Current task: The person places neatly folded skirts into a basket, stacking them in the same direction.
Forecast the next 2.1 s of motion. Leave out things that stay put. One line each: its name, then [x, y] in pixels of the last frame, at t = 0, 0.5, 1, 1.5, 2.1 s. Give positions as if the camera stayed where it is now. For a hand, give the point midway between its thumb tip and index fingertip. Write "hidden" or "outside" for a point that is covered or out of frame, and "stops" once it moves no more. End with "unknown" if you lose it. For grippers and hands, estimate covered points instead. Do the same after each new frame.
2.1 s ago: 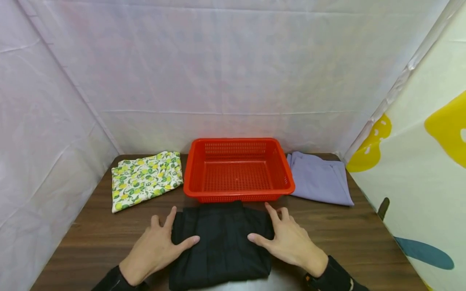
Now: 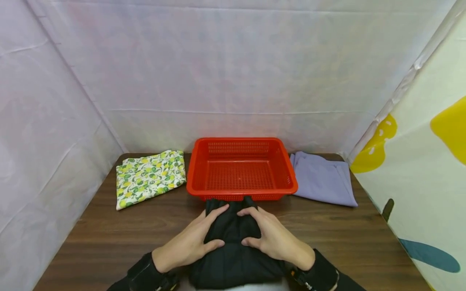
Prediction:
folded black skirt: [234, 244] [236, 238] [239, 214] [241, 184] [242, 157]
left hand: [226, 222] [227, 217] [225, 197] [224, 167] [225, 143]
right hand: [237, 226] [242, 222] [246, 201] [251, 169] [253, 144]

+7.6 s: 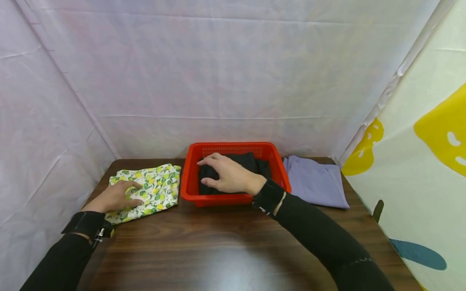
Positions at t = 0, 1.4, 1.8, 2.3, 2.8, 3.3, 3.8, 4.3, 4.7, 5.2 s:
folded lemon-print skirt: [146, 191] [148, 211] [147, 217] [152, 227] [164, 244] [177, 246] [199, 246] [220, 241] [230, 240] [233, 236]
left hand: [140, 195] [142, 211] [144, 216] [146, 226] [156, 236] [170, 239] [190, 235] [207, 233] [215, 233] [216, 233]
right hand: [199, 173] [163, 211] [160, 230] [163, 237] [177, 234] [191, 235] [212, 233] [230, 230] [240, 228] [246, 227]

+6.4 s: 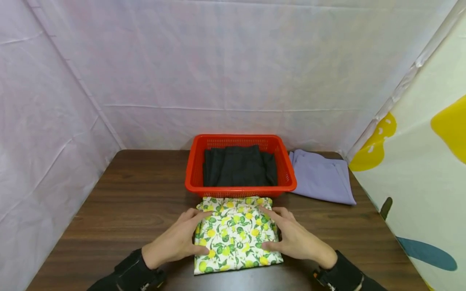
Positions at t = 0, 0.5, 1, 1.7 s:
left hand: [211, 232] [221, 231] [229, 229] [228, 225]
right hand: [257, 224] [249, 223] stops

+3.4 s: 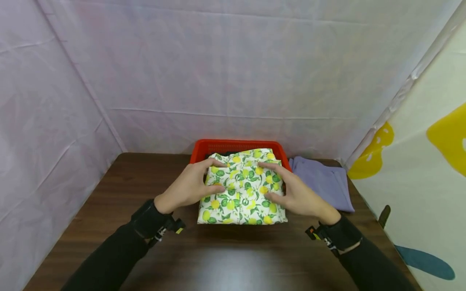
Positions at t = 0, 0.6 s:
folded lemon-print skirt: [242, 188] [243, 166]
left hand: [224, 178] [223, 155]
right hand: [259, 179] [258, 158]

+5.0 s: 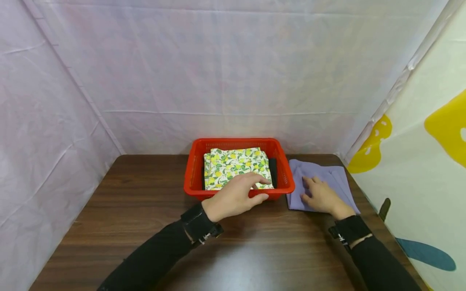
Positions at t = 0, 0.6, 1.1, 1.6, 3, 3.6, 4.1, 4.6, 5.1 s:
folded lavender skirt: [321, 188] [321, 199] [318, 209] [316, 221] [280, 235] [256, 236] [249, 238] stops
left hand: [267, 191] [285, 217] [290, 228] [291, 232] [251, 244] [227, 245] [221, 247] [222, 245] [220, 237]
right hand: [299, 187] [300, 199] [299, 209] [299, 221] [265, 238] [243, 238] [236, 238] [237, 236] [249, 229]

